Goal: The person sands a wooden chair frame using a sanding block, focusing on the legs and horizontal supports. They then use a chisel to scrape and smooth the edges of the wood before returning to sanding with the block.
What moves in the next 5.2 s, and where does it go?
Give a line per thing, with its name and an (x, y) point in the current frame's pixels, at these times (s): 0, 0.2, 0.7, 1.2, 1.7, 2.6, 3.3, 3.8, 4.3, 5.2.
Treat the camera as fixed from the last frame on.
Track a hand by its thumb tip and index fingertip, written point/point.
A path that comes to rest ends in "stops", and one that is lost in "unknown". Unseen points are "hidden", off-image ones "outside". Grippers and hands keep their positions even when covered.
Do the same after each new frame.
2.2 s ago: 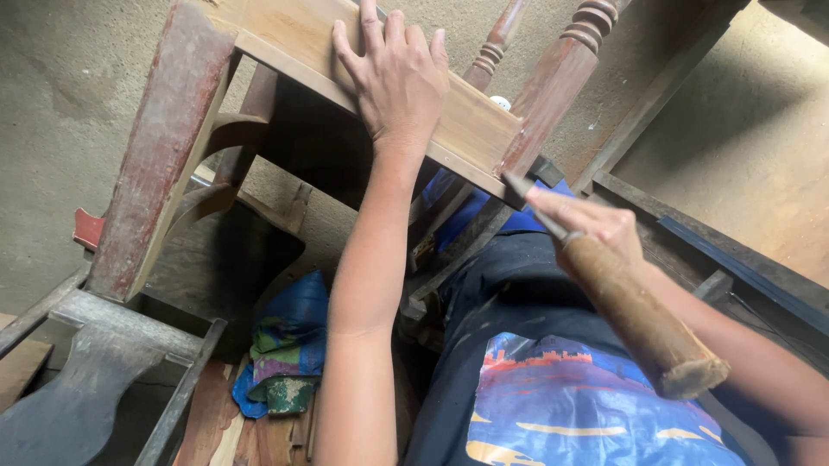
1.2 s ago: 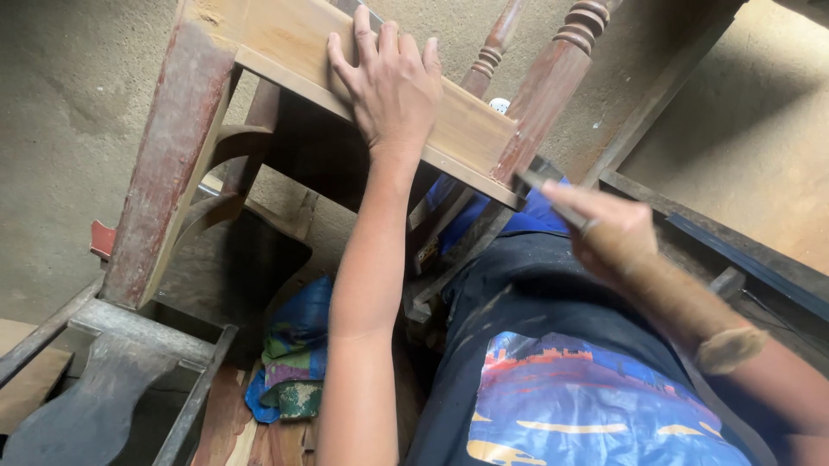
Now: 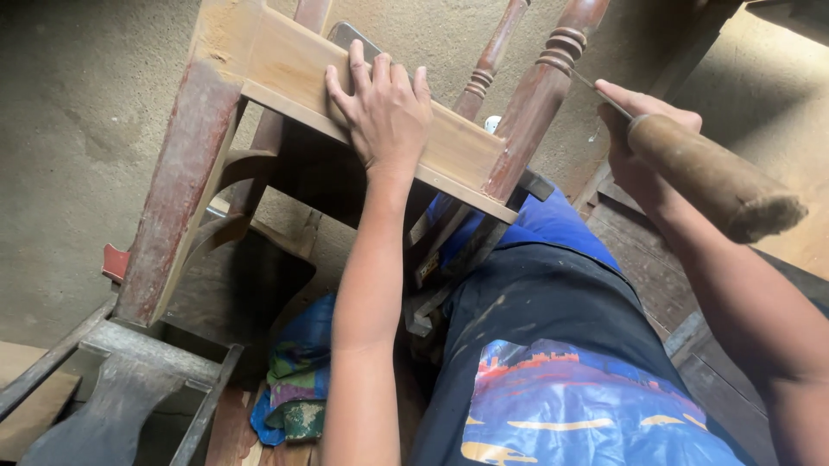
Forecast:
wooden-handled scraping blade: (661, 142) (634, 149) (643, 128) (625, 142) (627, 138) (632, 155) (646, 159) (639, 152) (645, 128) (622, 193)
right hand: (600, 105)/(596, 94) (587, 114)/(584, 101) (587, 95)/(582, 84) (579, 102)/(571, 95) (578, 98)/(572, 90) (579, 119)/(575, 111) (589, 122)/(584, 115) (584, 117)/(580, 107) (591, 96)/(586, 88) (577, 154)/(566, 135)

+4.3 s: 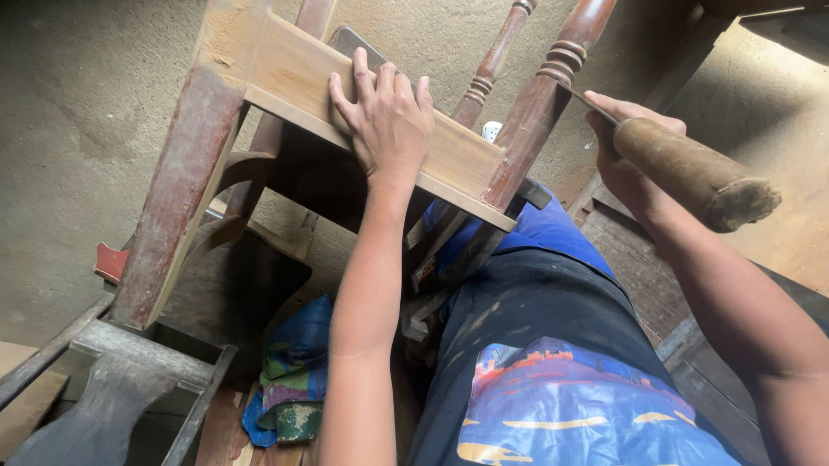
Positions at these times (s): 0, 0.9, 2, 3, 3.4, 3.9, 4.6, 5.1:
wooden-handled scraping blade: (644, 145) (620, 208) (670, 221) (562, 282) (671, 222) (708, 237) (541, 287) (545, 285)
left hand: (424, 81)/(405, 86) (428, 81)/(407, 88) (427, 82)/(408, 87) (426, 81)/(404, 88) (439, 86)/(412, 90) (495, 124)/(477, 125) (455, 116)/(440, 116) (454, 116)/(438, 118)
right hand: (592, 112)/(587, 104) (577, 168)/(566, 150) (603, 172)/(595, 155) (532, 248)/(515, 216) (603, 173)/(597, 156) (639, 189)/(630, 171) (520, 251)/(501, 221) (516, 254)/(498, 224)

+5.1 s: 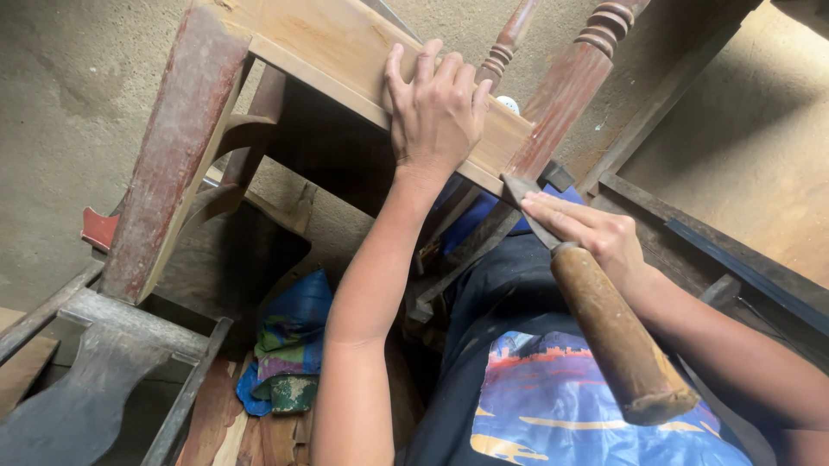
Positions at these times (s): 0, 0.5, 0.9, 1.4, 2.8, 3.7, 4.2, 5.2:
wooden-handled scraping blade: (580, 276) (602, 264) (612, 258) (646, 223) (610, 281) (665, 238) (798, 215) outside
left hand: (489, 81)/(469, 83) (489, 82)/(470, 83) (489, 84)/(472, 81) (491, 83)/(474, 82) (494, 80)/(478, 82) (495, 81)/(480, 79) (493, 64)/(487, 63) (615, 126)/(593, 75)
right hand: (551, 240)/(531, 207) (567, 228)/(539, 205) (572, 229)/(548, 200) (577, 181)/(569, 165) (578, 231)/(555, 211) (592, 201)/(578, 188) (703, 174)/(696, 160) outside

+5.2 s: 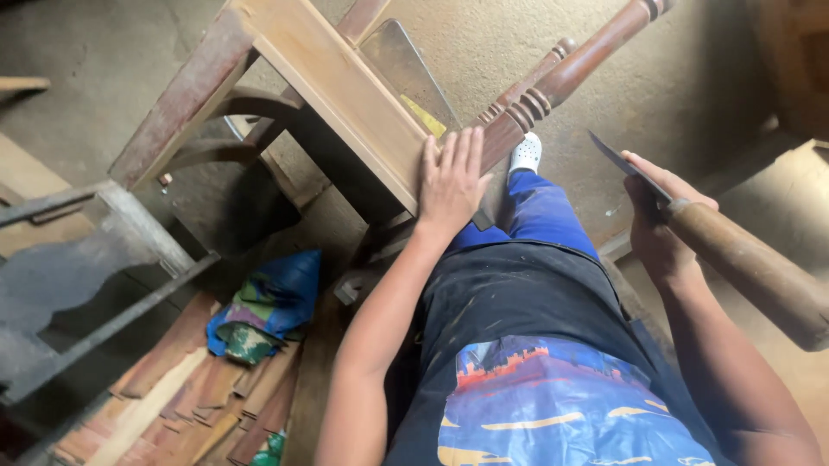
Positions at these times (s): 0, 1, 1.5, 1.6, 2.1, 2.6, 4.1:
wooden-handled scraping blade: (693, 225) (278, 275) (250, 223) (251, 222) (243, 211) (229, 219) (229, 219)
small reddish-brown sanding block: hidden hidden (328, 179) (347, 176) (335, 188) (447, 149) (459, 164)
left hand: (497, 179)/(479, 132) (300, 275)/(307, 279) (262, 217)/(262, 224) (262, 215)/(262, 221) (257, 207)/(250, 222) (241, 172)/(210, 167) (310, 95)/(303, 93)
right hand: (634, 173)/(628, 160) (269, 233)/(241, 223) (334, 192)/(337, 173) (350, 187)/(354, 165) (334, 196)/(341, 186) (428, 155)/(448, 154) (440, 176)/(443, 174)

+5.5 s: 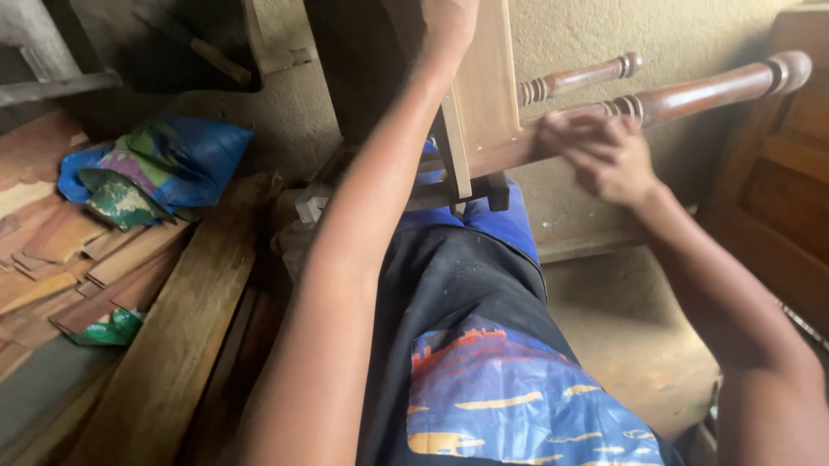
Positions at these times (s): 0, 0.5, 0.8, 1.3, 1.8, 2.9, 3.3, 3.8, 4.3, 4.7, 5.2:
small reddish-brown sanding block: (560, 132) (545, 133) (585, 123) (556, 133) (483, 156) (489, 161) (546, 156) (547, 145) (498, 170) (562, 145) (551, 155)
right hand: (575, 156)/(548, 138) (564, 154)/(532, 144) (617, 131)/(576, 126) (552, 134)/(570, 134) (473, 149)/(499, 170) (471, 156)/(488, 158) (537, 150)/(552, 179) (533, 135)/(560, 167) (484, 162)/(492, 166) (552, 138)/(571, 172) (536, 165)/(547, 146)

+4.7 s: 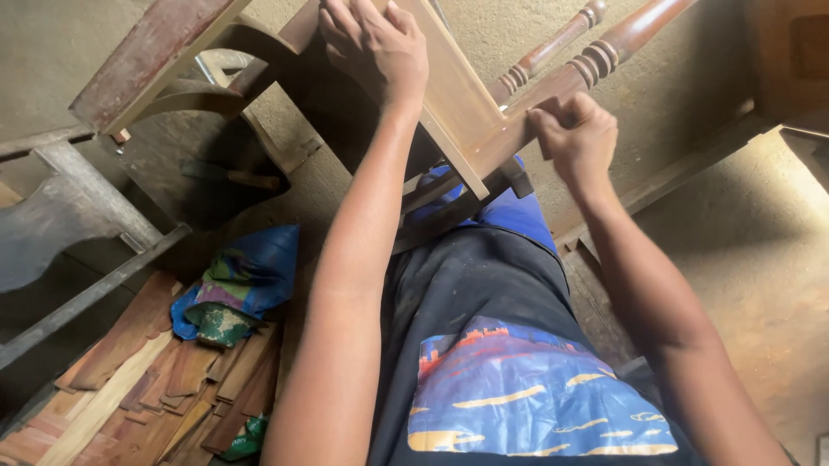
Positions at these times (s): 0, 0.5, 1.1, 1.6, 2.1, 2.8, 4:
small reddish-brown sanding block: (548, 114) (540, 127) (555, 115) (585, 90) (548, 114) (582, 87) (531, 140)
left hand: (389, 12)/(370, 4) (396, 9)/outside (400, 11)/outside stops
right hand: (536, 112)/(568, 132) (531, 141)/(531, 121) (566, 135)/(555, 102) (593, 100)/(578, 72) (537, 119)/(541, 100) (584, 100)/(577, 65) (567, 134)/(559, 111)

